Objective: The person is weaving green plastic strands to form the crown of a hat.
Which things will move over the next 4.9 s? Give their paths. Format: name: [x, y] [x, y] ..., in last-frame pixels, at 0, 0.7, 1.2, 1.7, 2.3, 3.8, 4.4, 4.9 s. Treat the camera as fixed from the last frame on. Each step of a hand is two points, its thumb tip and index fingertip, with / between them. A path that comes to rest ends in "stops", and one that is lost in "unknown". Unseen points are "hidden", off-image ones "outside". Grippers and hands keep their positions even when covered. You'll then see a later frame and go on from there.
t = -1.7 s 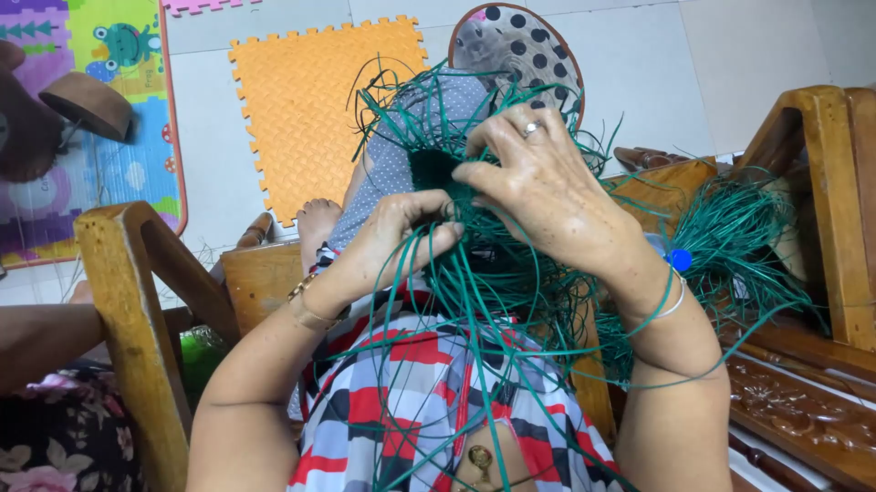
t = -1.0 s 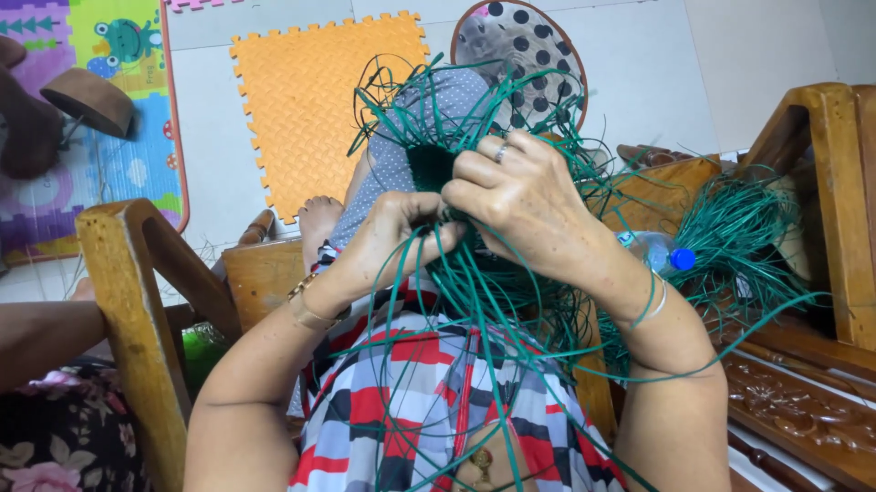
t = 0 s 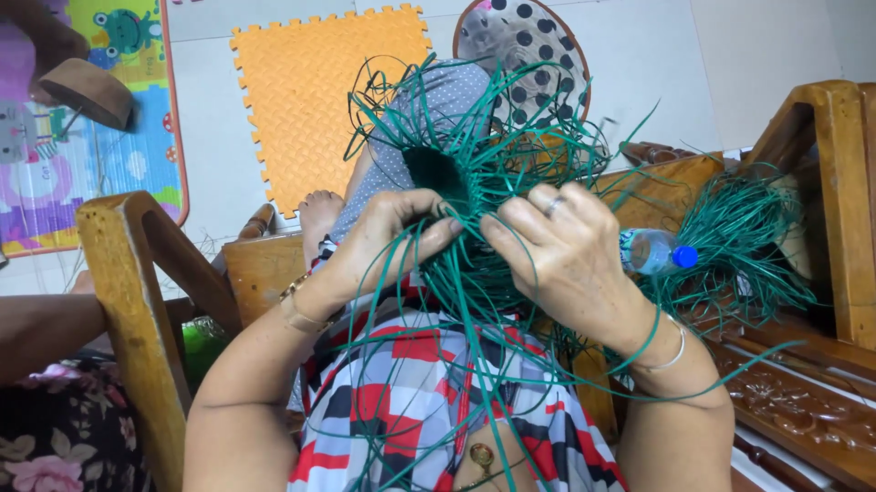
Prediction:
partly woven green hat crown with loose strands: [461, 205] [455, 195] [465, 175] [476, 180] [468, 179] [397, 185] [379, 190] [363, 189]
left hand: [454, 227]/[449, 239] [449, 196]/[444, 213] [461, 134]/[454, 146] [486, 128]/[473, 146] [465, 155]/[469, 155] [394, 196]/[386, 189] [395, 199]/[383, 179] [380, 194]/[372, 182]
right hand: [494, 222]/[488, 224] [461, 280]/[442, 206] [802, 110]/[789, 167] [720, 425]/[702, 377] [457, 263]/[488, 186] [401, 241]/[422, 247] [540, 262]/[545, 233] [469, 235]/[455, 207]

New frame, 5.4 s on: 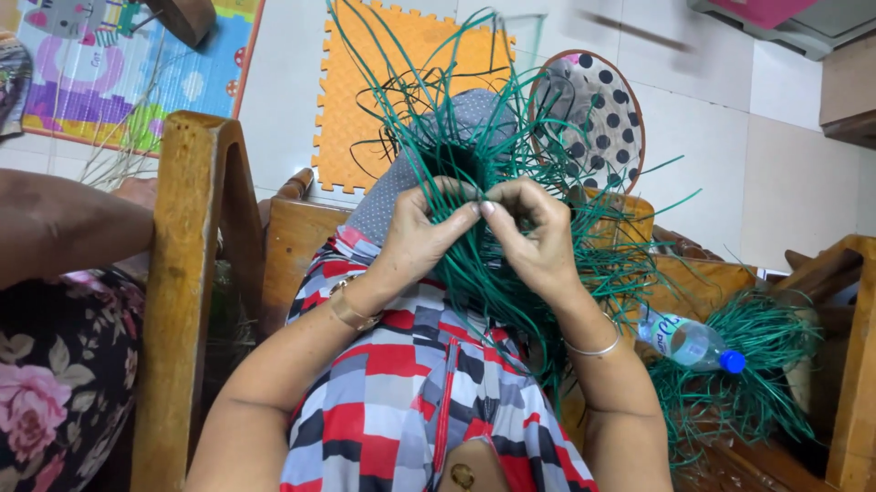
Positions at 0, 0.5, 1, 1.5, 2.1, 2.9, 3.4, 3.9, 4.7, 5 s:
partly woven green hat crown with loose strands: [463, 200] [479, 197] [470, 202] [529, 208] [561, 235] [558, 243] [561, 246] [560, 246] stops
left hand: [474, 212]/[470, 199] [470, 221]/[485, 204] [470, 209]/[473, 216] [507, 223]/[510, 204] [544, 246]/[540, 238] [434, 176]/[438, 170] [518, 251]/[511, 258] [527, 262]/[522, 268] [512, 253]/[510, 257] [517, 257]/[517, 266]
right hand: [487, 203]/[484, 199] [358, 257]/[340, 244] [496, 224]/[497, 195] [533, 226]/[543, 218] [546, 258]/[552, 249] [574, 262]/[580, 256] [570, 275]/[579, 248] [567, 246]/[578, 245] [540, 304]/[537, 300] [531, 297]/[550, 301]

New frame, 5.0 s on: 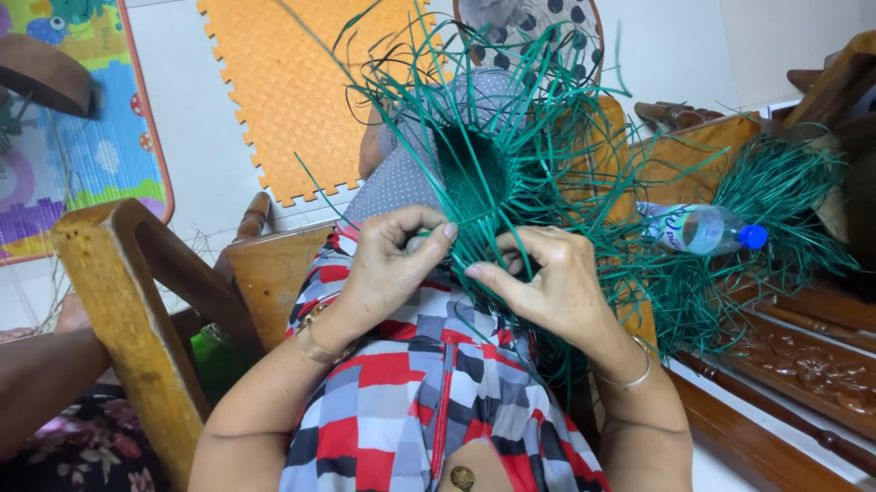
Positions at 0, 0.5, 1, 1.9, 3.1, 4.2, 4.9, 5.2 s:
left hand: [448, 230]/[452, 238] [454, 234]/[453, 239] [459, 238]/[458, 241] [460, 237]/[466, 239] [464, 235]/[467, 237] [456, 226]/[467, 226] [461, 235]/[462, 234] [458, 229]/[460, 234]
right hand: [476, 266]/[499, 260] [498, 248]/[496, 256] [498, 268]/[496, 269] [791, 230]/[729, 274] [493, 260]/[497, 217] [475, 222]/[471, 224] [472, 241]/[471, 246] [468, 228]/[464, 222]

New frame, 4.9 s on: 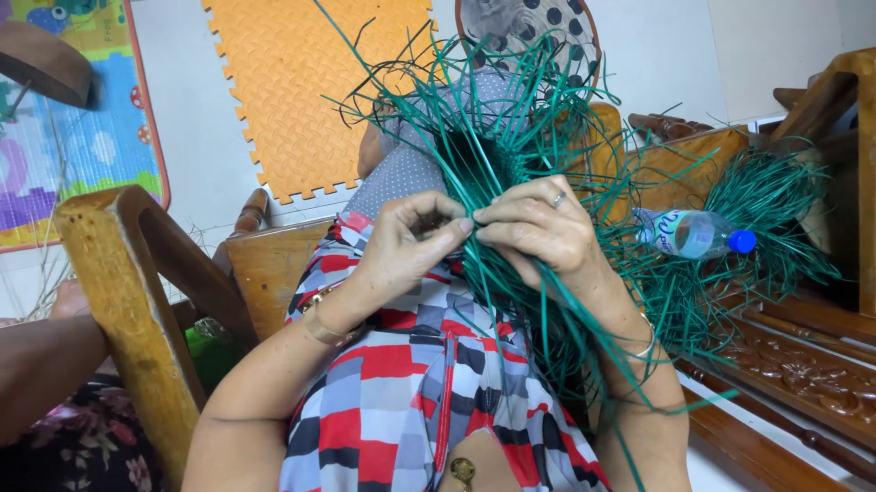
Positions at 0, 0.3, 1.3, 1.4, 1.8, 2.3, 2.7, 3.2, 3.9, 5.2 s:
right hand: [482, 231]/[480, 236] [478, 218]/[474, 212] [479, 245]/[475, 231] [487, 243]/[477, 225] [469, 214]/[461, 201] [462, 206]/[462, 199] [491, 264]/[468, 221] [485, 210]/[479, 203] [481, 205]/[470, 193] [497, 223]/[484, 221]

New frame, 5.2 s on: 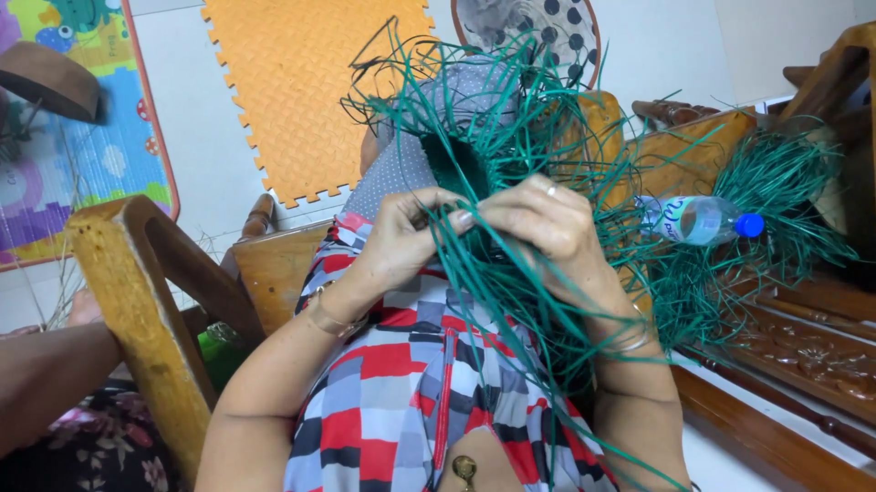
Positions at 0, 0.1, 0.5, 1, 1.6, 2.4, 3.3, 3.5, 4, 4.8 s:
left hand: [471, 220]/[472, 213] [473, 224]/[473, 217] [471, 220]/[469, 214] [472, 228]/[470, 218] [470, 226]/[460, 223] [466, 223]/[462, 220] [466, 223]/[460, 231] [468, 222]/[453, 233] [481, 180]/[468, 173] outside/[294, 12]
right hand: [486, 219]/[474, 217] [476, 207]/[470, 205] [484, 206]/[472, 198] [495, 226]/[479, 230] [479, 202]/[482, 210] [474, 204]/[471, 205] [486, 213]/[474, 216] [468, 167]/[465, 173] [423, 296]/[434, 243] [477, 327]/[501, 311]

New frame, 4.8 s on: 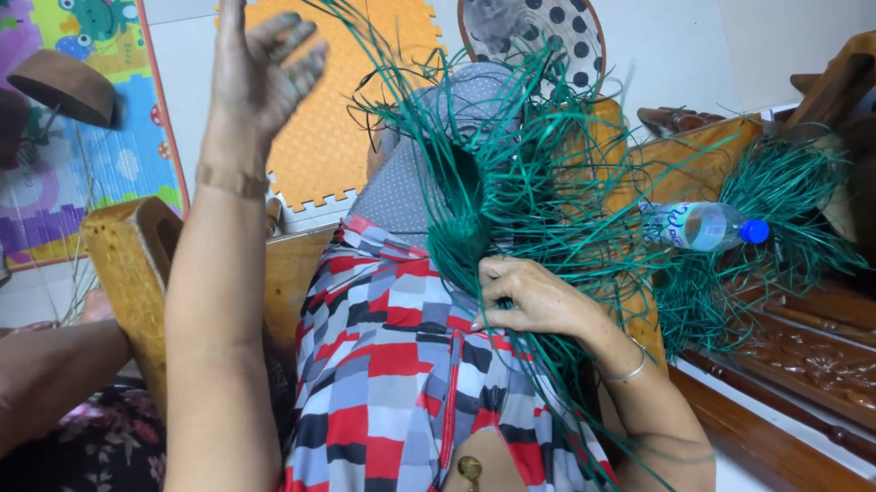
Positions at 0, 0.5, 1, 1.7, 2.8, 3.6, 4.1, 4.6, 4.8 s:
partly woven green hat crown with loose strands: [463, 208] [466, 197] [465, 195] [464, 195] [452, 196] [456, 196] [472, 193] [473, 193] [466, 198]
left hand: [235, 3]/[295, 18] [458, 225]/[456, 222] [457, 226]/[455, 222] [450, 217]/[438, 204] [396, 217]/[392, 215] [420, 210]/[410, 212] [310, 207]/[309, 205] [305, 199]/[303, 184] [418, 213]/[411, 195]
right hand: [476, 328]/[500, 312] [502, 332]/[516, 308] [713, 181]/[730, 181] [515, 209]/[532, 208] [470, 197]/[444, 176] [452, 204]/[446, 196] [494, 196]/[501, 192] [500, 198]/[507, 195] [491, 202]/[500, 201]

